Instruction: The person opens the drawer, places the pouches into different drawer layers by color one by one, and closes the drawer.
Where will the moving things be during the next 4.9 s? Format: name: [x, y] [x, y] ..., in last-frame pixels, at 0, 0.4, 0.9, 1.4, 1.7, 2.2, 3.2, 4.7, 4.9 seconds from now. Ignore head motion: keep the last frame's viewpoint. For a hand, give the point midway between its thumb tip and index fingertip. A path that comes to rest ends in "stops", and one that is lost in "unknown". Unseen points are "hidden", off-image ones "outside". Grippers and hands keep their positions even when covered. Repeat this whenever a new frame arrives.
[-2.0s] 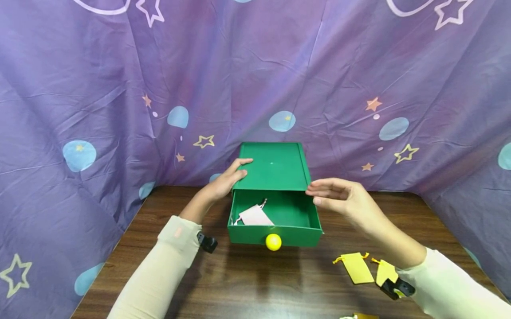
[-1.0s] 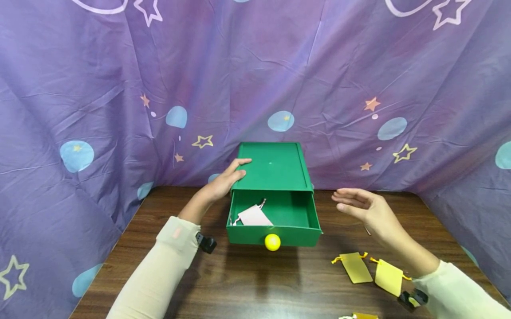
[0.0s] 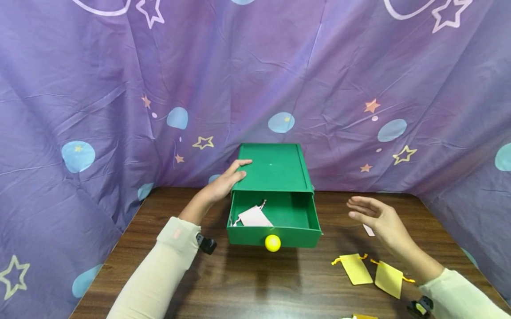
pink drawstring pouch: [369, 230] [369, 230] [369, 230] [369, 230] [369, 230] [369, 223] [366, 226] [357, 214] [356, 213]
right hand: [353, 205] [357, 207] [362, 208] [368, 210] [374, 214] [374, 219] [372, 224] [363, 213] [363, 211]

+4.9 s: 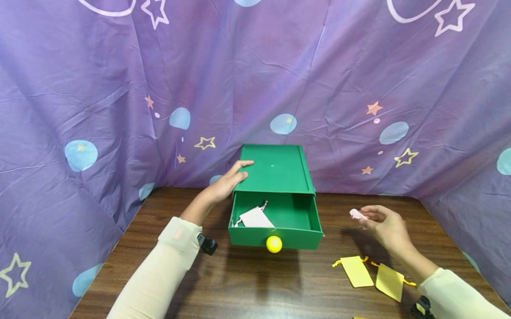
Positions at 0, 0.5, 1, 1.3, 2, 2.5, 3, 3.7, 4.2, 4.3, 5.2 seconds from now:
pink drawstring pouch: [358, 214] [355, 210] [352, 206] [347, 206] [334, 205] [322, 204] [308, 203] [289, 204] [286, 207] [286, 209] [289, 221]
right hand: [364, 213] [362, 209] [357, 206] [352, 205] [339, 204] [328, 202] [314, 201] [297, 201] [294, 206] stops

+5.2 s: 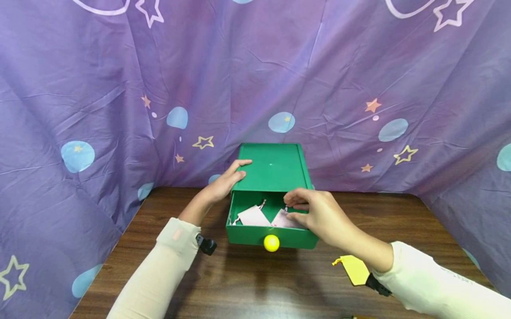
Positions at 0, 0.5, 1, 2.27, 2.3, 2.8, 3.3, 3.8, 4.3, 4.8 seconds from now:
right hand: [292, 208] [291, 206] [291, 210] [285, 252] [284, 252] [283, 248] [277, 243] [272, 241] [271, 241] [272, 237]

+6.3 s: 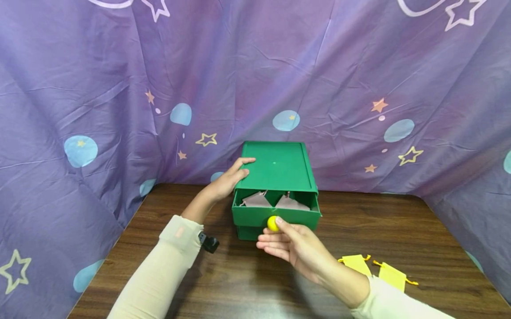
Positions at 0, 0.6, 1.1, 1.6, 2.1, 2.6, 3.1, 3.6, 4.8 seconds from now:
right hand: [276, 223] [277, 218] [277, 213] [277, 207] [277, 204] [278, 205] [281, 207] [283, 214] [283, 223]

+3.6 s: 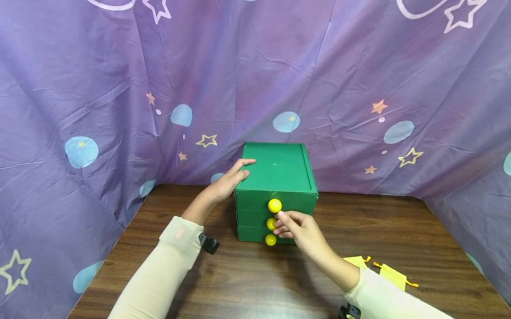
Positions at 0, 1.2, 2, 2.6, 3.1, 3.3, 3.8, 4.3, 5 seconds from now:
right hand: [283, 215] [283, 224] [277, 222] [277, 222] [277, 224] [278, 224] [278, 228] [277, 231] [278, 237]

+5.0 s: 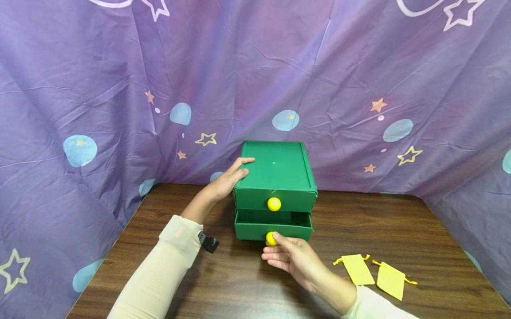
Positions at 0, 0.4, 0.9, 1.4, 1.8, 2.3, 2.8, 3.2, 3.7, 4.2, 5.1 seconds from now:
green drawer with yellow knob: [273, 227] [273, 228] [273, 231] [274, 234] [274, 237] [274, 240] stops
right hand: [277, 236] [277, 240] [277, 245] [277, 252] [276, 258] [277, 263] [277, 264] [280, 266] [294, 267] [304, 268] [322, 269]

